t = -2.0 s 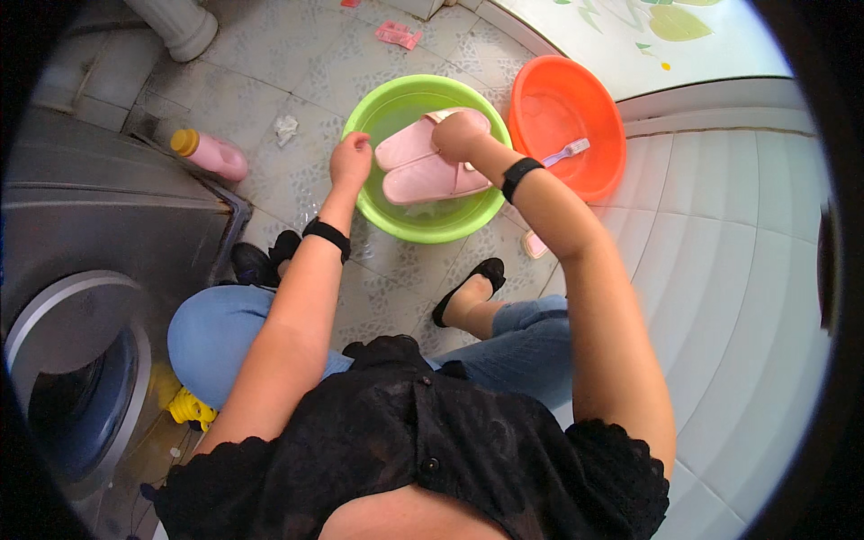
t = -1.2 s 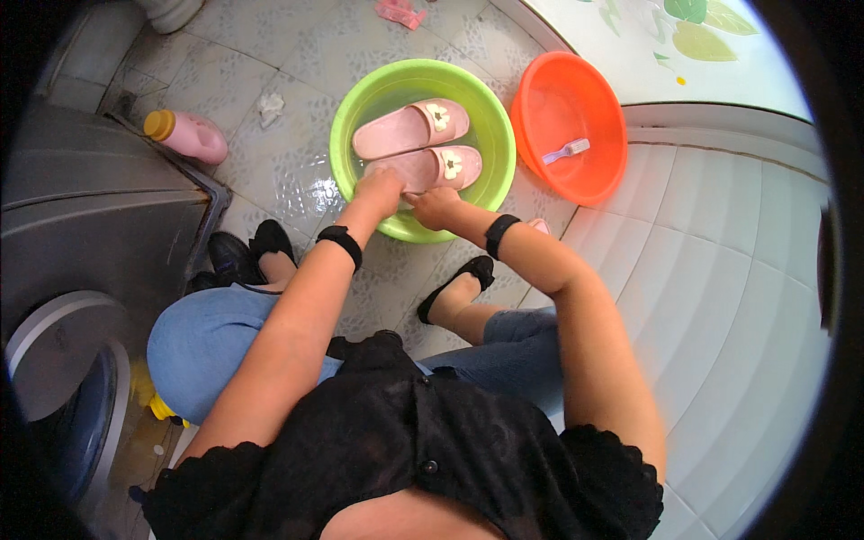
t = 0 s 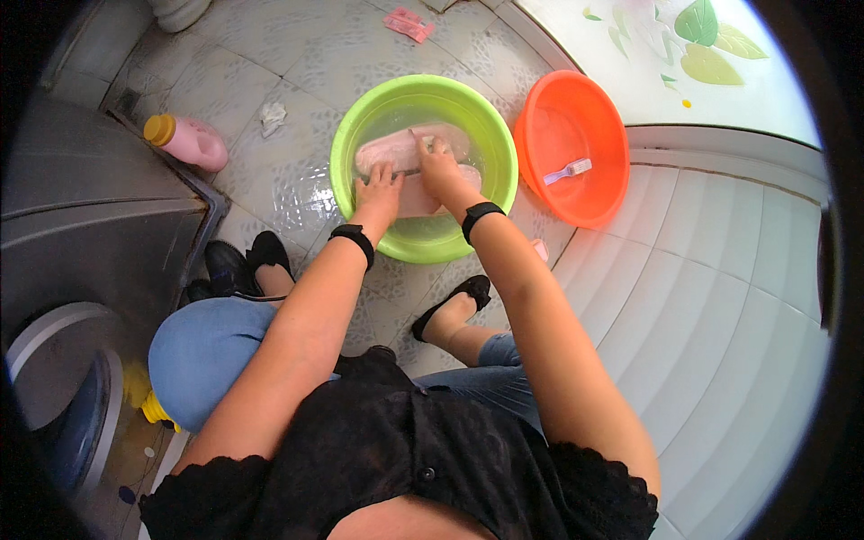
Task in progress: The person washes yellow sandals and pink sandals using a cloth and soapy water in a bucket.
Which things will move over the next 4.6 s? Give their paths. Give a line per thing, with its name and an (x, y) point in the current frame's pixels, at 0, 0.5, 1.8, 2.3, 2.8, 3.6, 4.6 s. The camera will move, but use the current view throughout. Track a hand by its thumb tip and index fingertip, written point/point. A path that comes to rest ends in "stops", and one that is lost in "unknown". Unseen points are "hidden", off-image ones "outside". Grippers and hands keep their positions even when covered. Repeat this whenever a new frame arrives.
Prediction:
pink slide sandal with white flower: (409, 147) (403, 151) (412, 152) (405, 145) (403, 155) (401, 122) (425, 154)
pink slide sandal with white flower: (419, 194) (415, 202) (414, 196) (412, 198) (413, 203) (481, 250) (481, 250)
small white cloth: hidden hidden hidden hidden hidden (440, 181) (497, 160)
left hand: (387, 200)/(398, 174) (390, 205)/(397, 194) (379, 214)/(388, 195) (391, 191)/(394, 175) (388, 203)/(385, 196) (372, 122)/(348, 98) (426, 171)/(449, 164)
right hand: (425, 169)/(420, 137) (423, 169)/(419, 150) (438, 193)/(429, 178) (428, 174)/(422, 134) (420, 179)/(413, 157) (453, 148)/(446, 140) (474, 146)/(473, 138)

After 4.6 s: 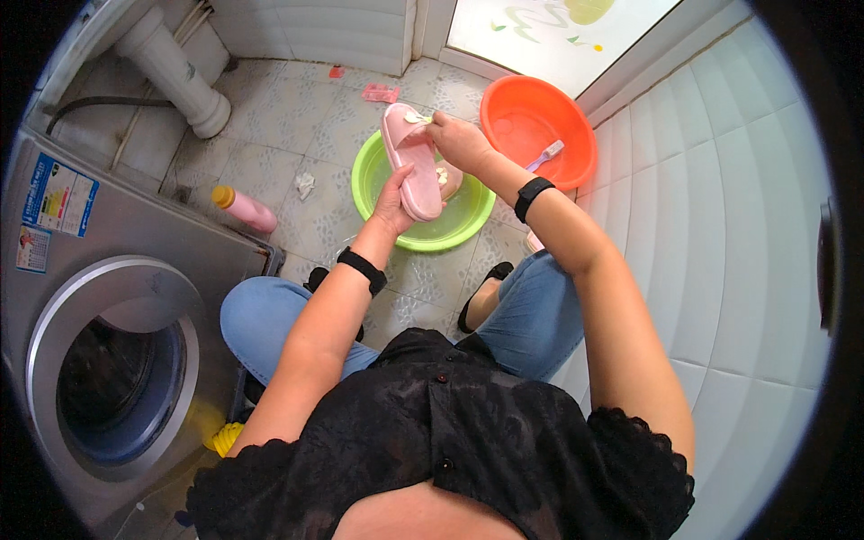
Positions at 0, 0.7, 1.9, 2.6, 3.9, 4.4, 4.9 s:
pink slide sandal with white flower: (412, 161) (405, 151) (380, 146) (379, 154) (416, 164) (424, 153) (380, 152)
small white cloth: (429, 124) (404, 157) (396, 163) (389, 172) (416, 154) hidden hidden
left hand: (410, 164)/(429, 161) (394, 148)/(421, 143) (383, 145)/(402, 141) (364, 146)/(395, 143) (399, 145)/(430, 147) (399, 171)/(402, 159) (392, 163)/(382, 148)
right hand: (439, 142)/(436, 138) (409, 159)/(400, 147) (407, 183)/(405, 165) (400, 200)/(387, 179) (441, 168)/(428, 159) (444, 165)/(429, 150) (442, 146)/(435, 143)

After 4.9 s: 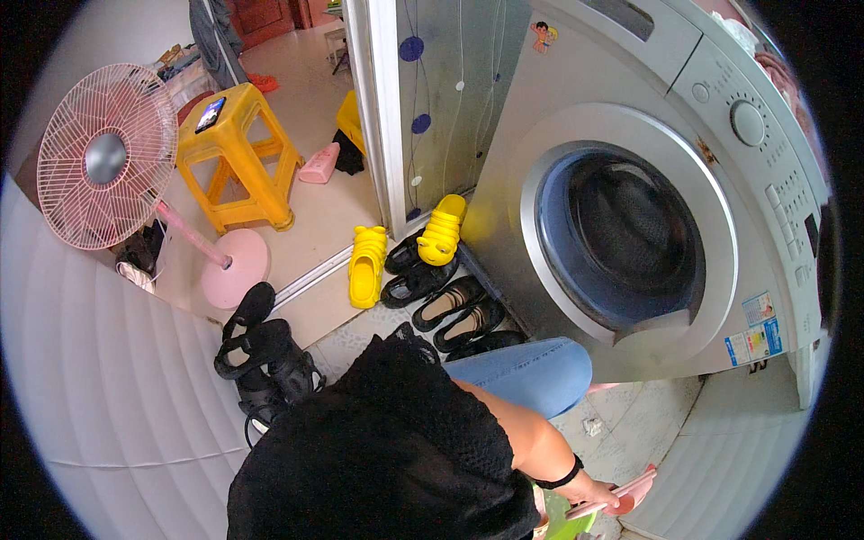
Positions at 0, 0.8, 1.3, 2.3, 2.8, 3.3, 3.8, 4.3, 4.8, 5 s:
pink slide sandal with white flower: (617, 495) (615, 502) (617, 497) (589, 508) (568, 505) (567, 493) (565, 496) (565, 495) (573, 506) (577, 505)
left hand: (613, 508)/(619, 498) (617, 509)/(614, 502) (620, 499)/(615, 496) (612, 480)/(606, 498) (581, 488)/(569, 501) (579, 492)/(565, 499) (579, 492)/(565, 500) (579, 491)/(565, 498) (582, 499)/(570, 512) (587, 496)/(576, 514)
right hand: (586, 529)/(589, 524) (587, 530)/(576, 532) (585, 530)/(580, 530) outside outside outside outside outside outside outside

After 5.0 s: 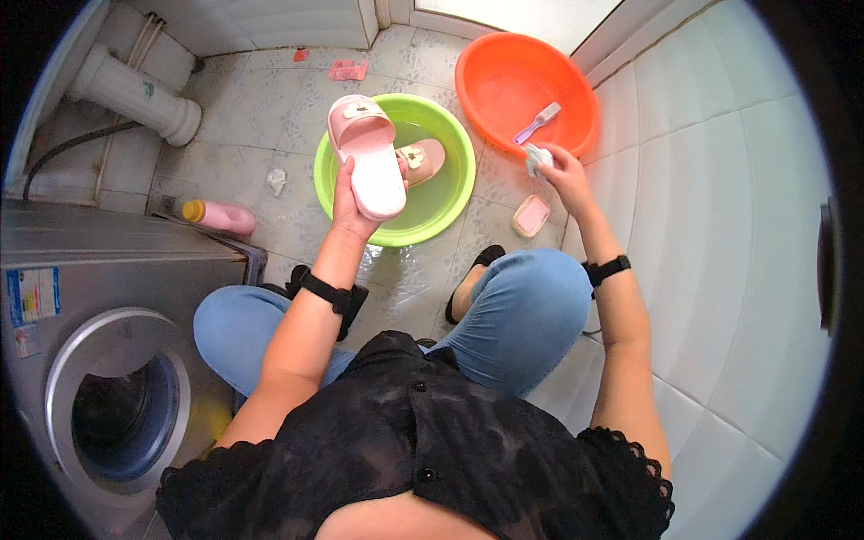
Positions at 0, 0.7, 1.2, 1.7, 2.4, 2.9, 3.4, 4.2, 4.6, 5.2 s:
pink slide sandal with white flower: (369, 157) (395, 173) (375, 155) (320, 150) (356, 155) (358, 148) (397, 137) (378, 169) (354, 151) (398, 176)
small white cloth: (537, 159) (441, 148) (355, 146) (325, 182) (348, 138) (398, 92) hidden hidden (344, 168) (351, 131)
left hand: (348, 156)/(387, 146) (357, 153)/(402, 144) (344, 152)/(389, 140) (303, 153)/(344, 134) (320, 148)/(361, 132) (315, 147)/(374, 134) (402, 185)/(391, 150) (362, 152)/(377, 148) (345, 157)/(349, 140) (392, 194)/(384, 156)
right hand: (538, 165)/(535, 151) (370, 132)/(374, 127) (360, 154)/(357, 133) (345, 206)/(324, 177) (370, 161)/(354, 132) (379, 107)/(391, 71) (426, 91)/(433, 76) (397, 126)/(394, 94) (359, 175)/(350, 145) (368, 175)/(346, 139)

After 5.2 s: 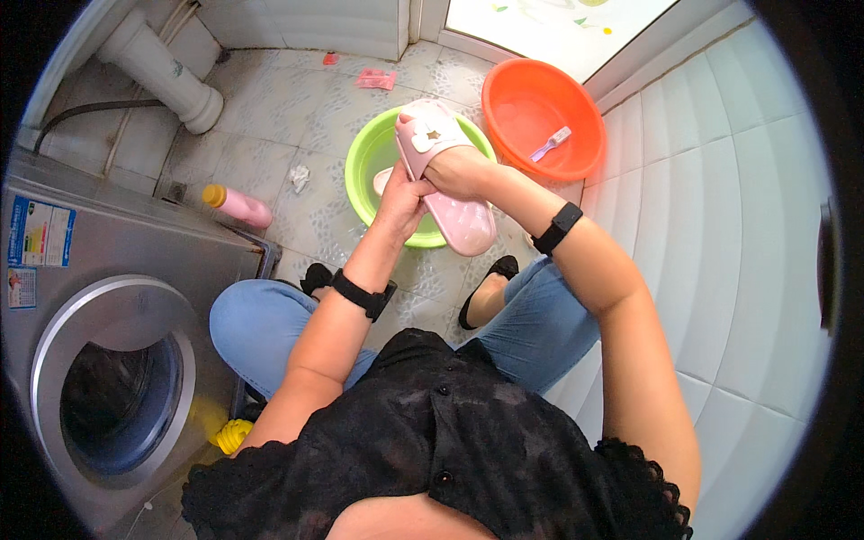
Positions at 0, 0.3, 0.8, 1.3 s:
pink slide sandal with white flower: (443, 169) (450, 179) (392, 146) (383, 143)
small white cloth: (405, 121) (418, 121) (399, 167) (396, 161)
left hand: (438, 185)/(429, 149) (446, 173)/(432, 149) (397, 157)/(390, 140) (379, 145)/(377, 137)
right hand: (418, 165)/(399, 129) (419, 157)/(419, 125) (404, 174)/(398, 147) (402, 179)/(404, 156)

